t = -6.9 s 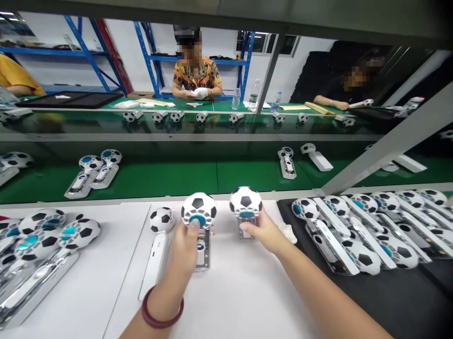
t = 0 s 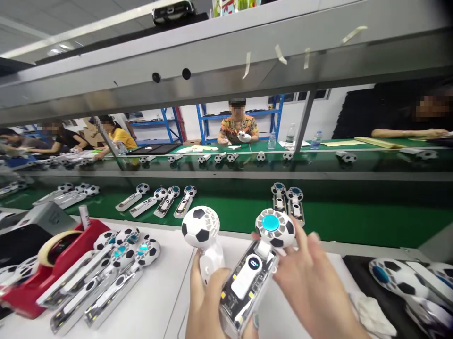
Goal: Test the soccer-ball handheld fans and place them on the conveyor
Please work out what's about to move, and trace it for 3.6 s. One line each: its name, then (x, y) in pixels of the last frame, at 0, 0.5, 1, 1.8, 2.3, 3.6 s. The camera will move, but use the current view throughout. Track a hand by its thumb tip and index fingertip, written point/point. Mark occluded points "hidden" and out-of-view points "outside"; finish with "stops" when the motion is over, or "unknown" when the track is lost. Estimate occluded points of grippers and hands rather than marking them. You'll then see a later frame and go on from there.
soccer-ball handheld fan: (207, 250) (233, 268) (259, 285) (233, 292) (238, 293) (233, 292)
soccer-ball handheld fan: (255, 270) (291, 278) (314, 283) (290, 283) (289, 287) (290, 290)

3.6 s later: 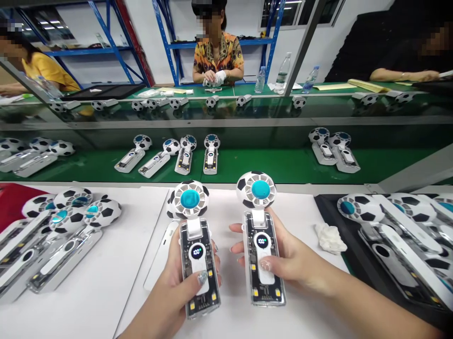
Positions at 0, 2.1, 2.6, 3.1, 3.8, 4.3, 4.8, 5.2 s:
soccer-ball handheld fan: (196, 249) hidden (336, 121) stops
soccer-ball handheld fan: (261, 239) hidden (368, 126) (413, 137) stops
soccer-ball handheld fan: (185, 154) (185, 154) (185, 154) (201, 180) (241, 244) (222, 244) stops
soccer-ball handheld fan: (211, 153) (211, 153) (211, 153) (272, 143) (323, 251) (270, 241) (276, 241) (276, 242)

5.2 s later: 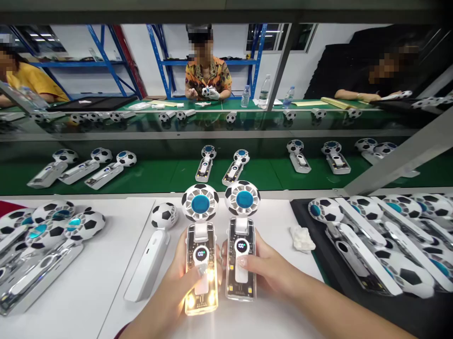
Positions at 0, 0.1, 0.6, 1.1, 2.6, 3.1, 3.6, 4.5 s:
soccer-ball handheld fan: (201, 248) (201, 248) (198, 247) (192, 251) hidden (227, 152) (233, 144) (233, 144)
soccer-ball handheld fan: (242, 241) (242, 241) (239, 243) (248, 240) hidden hidden (354, 153) (354, 153)
soccer-ball handheld fan: (205, 163) (205, 163) (205, 163) (205, 163) (205, 163) (205, 163) (269, 155) (201, 240)
soccer-ball handheld fan: (236, 167) (236, 167) (236, 167) (236, 167) (236, 167) (236, 167) (307, 149) (246, 233)
left hand: (209, 261)/(205, 227) (208, 262)/(206, 228) (208, 269)/(207, 230) (199, 273)/(197, 230) unknown
right hand: (238, 261)/(232, 231) (238, 261)/(233, 232) (239, 268)/(230, 231) (246, 269)/(237, 232) unknown

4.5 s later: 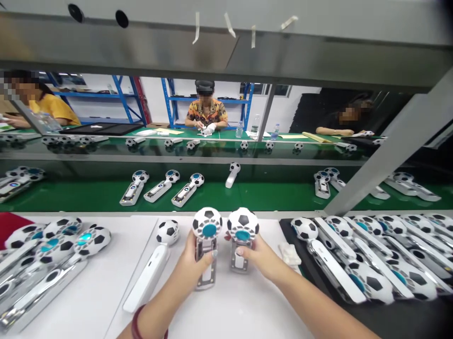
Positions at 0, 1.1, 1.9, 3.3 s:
soccer-ball handheld fan: (207, 247) (205, 257) stops
soccer-ball handheld fan: (241, 239) (233, 247) (233, 248) (230, 250)
left hand: (214, 248)/(206, 233) (215, 264)/(210, 244) stops
right hand: (236, 249)/(234, 232) (230, 267)/(227, 245) (229, 266)/(227, 247) (226, 268)/(225, 249)

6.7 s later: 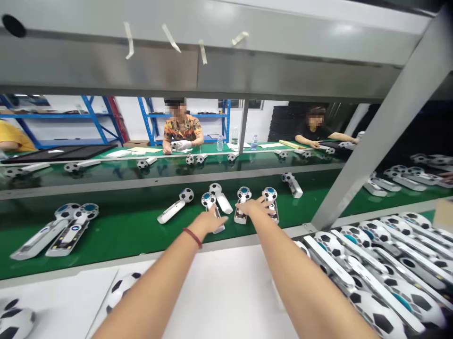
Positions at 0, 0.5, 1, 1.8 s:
soccer-ball handheld fan: (212, 211) (211, 260) outside hidden
soccer-ball handheld fan: (242, 205) (240, 215) (237, 234) outside
soccer-ball handheld fan: (270, 203) (265, 210) (255, 222) (244, 294)
left hand: (224, 218)/(214, 207) (209, 310)/(224, 276) outside outside/(144, 333)

